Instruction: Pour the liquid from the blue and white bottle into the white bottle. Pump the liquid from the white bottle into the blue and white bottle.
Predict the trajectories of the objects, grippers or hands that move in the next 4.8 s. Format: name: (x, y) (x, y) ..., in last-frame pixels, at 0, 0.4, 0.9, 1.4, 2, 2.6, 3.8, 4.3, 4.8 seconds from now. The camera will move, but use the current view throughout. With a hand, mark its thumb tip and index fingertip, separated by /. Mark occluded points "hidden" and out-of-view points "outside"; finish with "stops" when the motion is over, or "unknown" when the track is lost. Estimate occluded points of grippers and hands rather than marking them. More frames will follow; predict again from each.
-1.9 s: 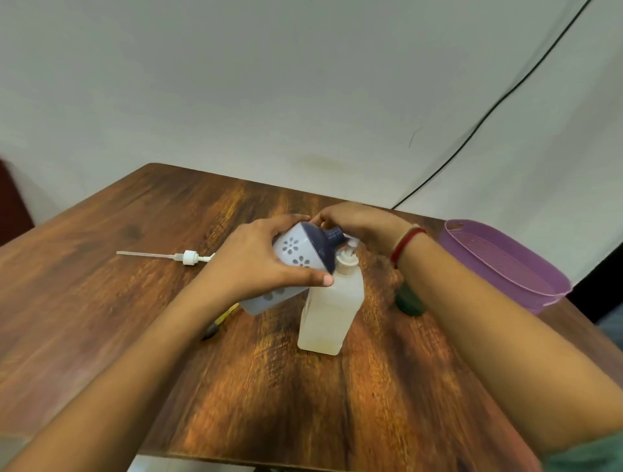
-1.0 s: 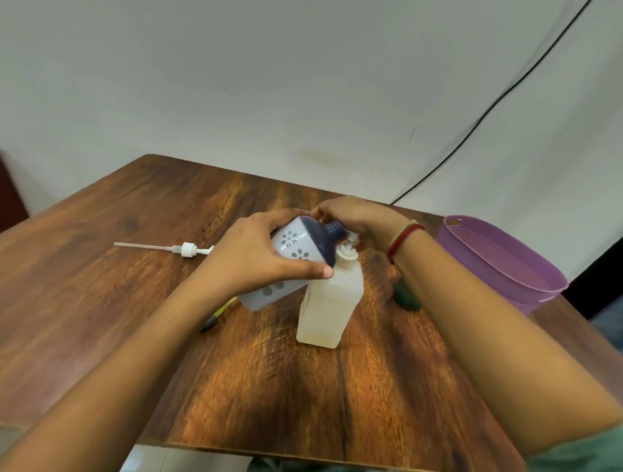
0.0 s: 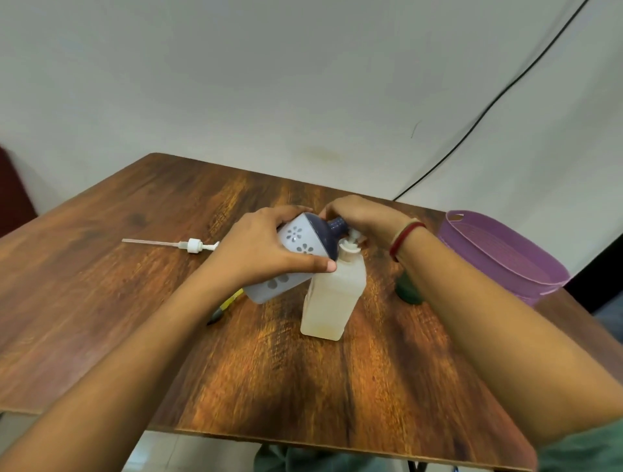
blue and white flower-patterned bottle: (295, 255) (295, 254) (288, 247) (291, 245) (292, 254) (291, 253) (271, 271) (346, 305) (399, 346)
left hand: (335, 260)/(322, 218) (335, 259)/(322, 218) (327, 254)/(313, 212) (328, 252)/(315, 206) (332, 263)/(316, 222) (330, 258)/(317, 217) (311, 267)/(297, 223) (376, 297)/(349, 245) (374, 247)/(387, 231)
right hand: (326, 217)/(319, 231) (322, 215)/(316, 226) (327, 221)/(325, 210) (318, 194)/(319, 217) (319, 191)/(313, 225) (318, 187)/(312, 220) (348, 147)/(330, 177) (402, 272)/(372, 252) (382, 374)/(394, 305)

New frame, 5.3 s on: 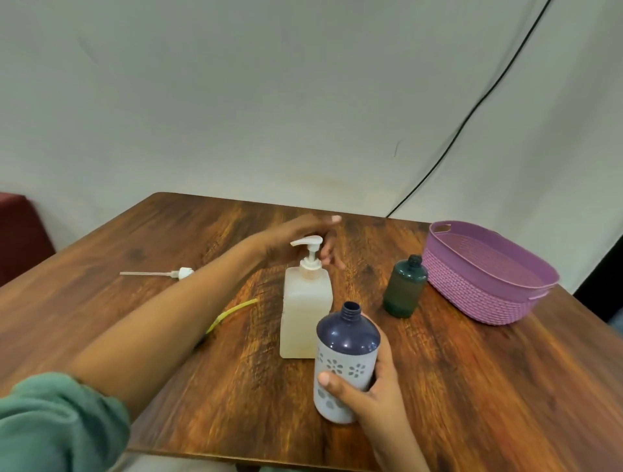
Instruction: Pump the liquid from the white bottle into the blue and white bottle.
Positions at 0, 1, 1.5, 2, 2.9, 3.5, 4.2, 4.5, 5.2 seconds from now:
blue and white flower-patterned bottle: (345, 366) (320, 341) (321, 325) (317, 318) (318, 317) (320, 312) (317, 316) (320, 311) (318, 311)
white translucent pump bottle: (306, 309) (278, 312) (278, 306) stops
left hand: (343, 221)/(329, 258) (345, 199)/(327, 229) (349, 225)/(328, 264) (346, 244)/(334, 271) (338, 248)/(333, 268) (347, 241)/(337, 270) (345, 241)/(338, 269) (348, 238)/(341, 266) (356, 241)/(342, 255)
right hand: (313, 385)/(348, 318) (292, 348)/(319, 303) (296, 330)/(317, 286) (297, 325)/(308, 287) (296, 314)/(308, 287) (302, 311)/(310, 283) (302, 312)/(305, 290) (301, 309)/(307, 285) (297, 305)/(306, 281)

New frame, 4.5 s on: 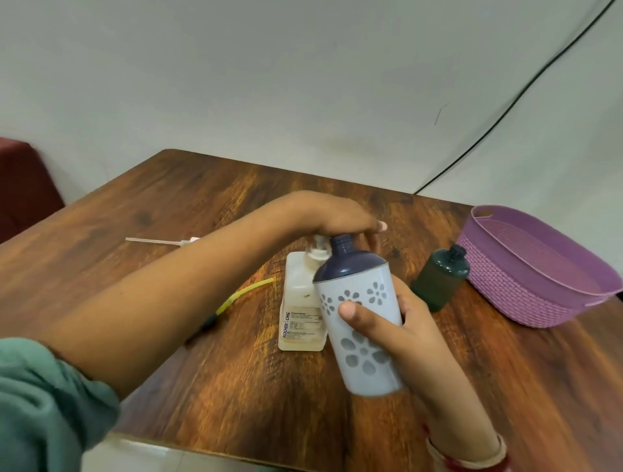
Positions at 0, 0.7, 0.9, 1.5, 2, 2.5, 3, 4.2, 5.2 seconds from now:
blue and white flower-patterned bottle: (359, 319) (357, 318) (353, 328) (356, 320) (353, 323) (352, 332) (354, 340) (355, 336) (357, 333)
left hand: (388, 224)/(375, 254) (401, 229)/(377, 241) (388, 226)/(375, 250) (392, 228)/(372, 256) (392, 225)/(376, 246) (392, 228)/(379, 259) (394, 233)/(375, 265) (396, 229)/(375, 264) (406, 239)/(379, 274)
right hand: (341, 319)/(341, 281) (335, 312)/(342, 278) (336, 323)/(336, 284) (342, 317)/(339, 281) (338, 320)/(338, 280) (335, 327)/(337, 288) (336, 337)/(340, 296) (341, 336)/(339, 291) (335, 330)/(339, 291)

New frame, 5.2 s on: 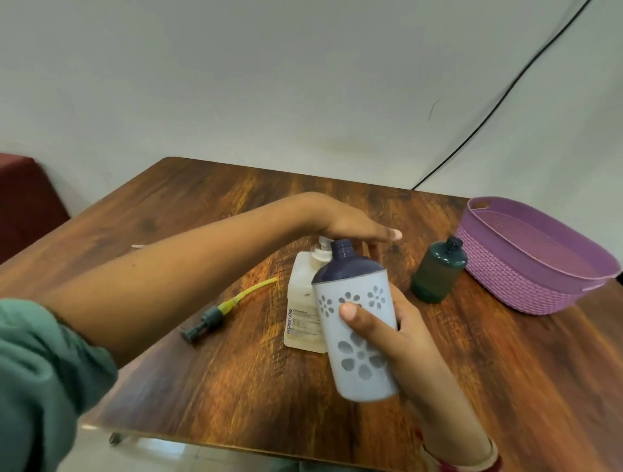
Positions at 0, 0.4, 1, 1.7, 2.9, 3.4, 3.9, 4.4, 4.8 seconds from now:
left hand: (402, 233)/(378, 268) (396, 223)/(374, 262) (404, 230)/(377, 265) (393, 226)/(368, 265) (396, 228)/(369, 264) (394, 230)/(367, 267) (383, 219)/(363, 258) (379, 227)/(364, 259) (381, 231)/(365, 263)
right hand: (335, 320)/(338, 285) (344, 321)/(335, 293) (350, 329)/(335, 295) (343, 320)/(334, 295) (352, 325)/(345, 292) (348, 327)/(341, 295) (346, 321)/(342, 293) stops

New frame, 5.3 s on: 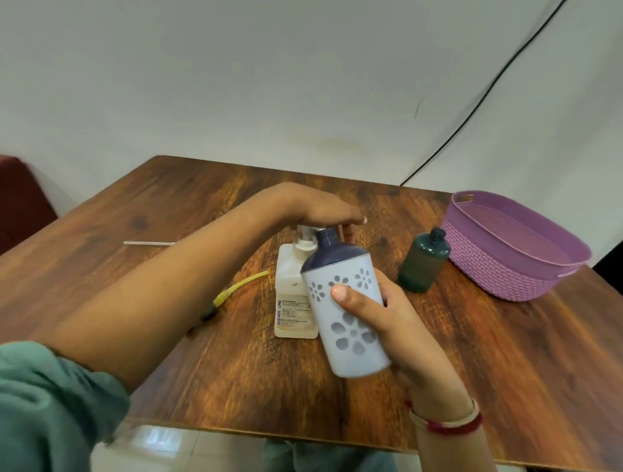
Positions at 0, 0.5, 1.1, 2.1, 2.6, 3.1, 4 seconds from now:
left hand: (367, 218)/(352, 249) (357, 222)/(348, 242) (354, 222)/(353, 245) (356, 219)/(345, 245) (365, 222)/(352, 247) (375, 216)/(355, 242) (372, 211)/(355, 244)

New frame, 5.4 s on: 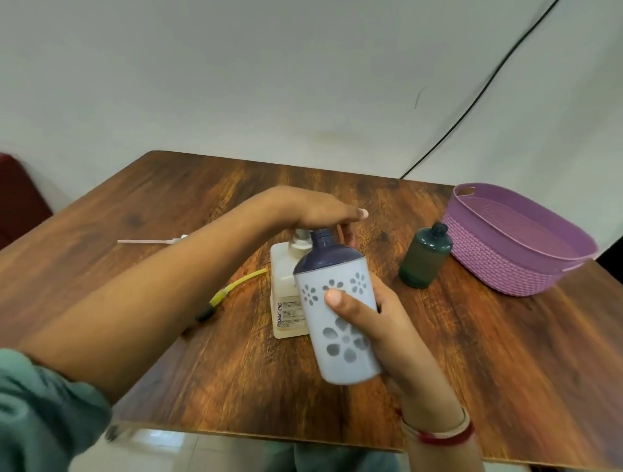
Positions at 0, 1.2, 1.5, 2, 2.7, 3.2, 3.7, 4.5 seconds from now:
blue and white flower-patterned bottle: (337, 309) (340, 308) (345, 306) (347, 306) (338, 320) (342, 321) (344, 318) (342, 326)
left hand: (370, 211)/(352, 251) (375, 202)/(361, 246) (383, 207)/(357, 248) (382, 199)/(361, 239) (369, 209)/(354, 251) (377, 212)/(358, 255) (381, 212)/(359, 253) (377, 217)/(362, 261)
right hand: (323, 302)/(318, 276) (327, 301)/(322, 273) (333, 301)/(326, 272) (336, 301)/(329, 270) (326, 317)/(321, 282) (331, 319)/(325, 283) (334, 313)/(326, 281) (330, 322)/(323, 286)

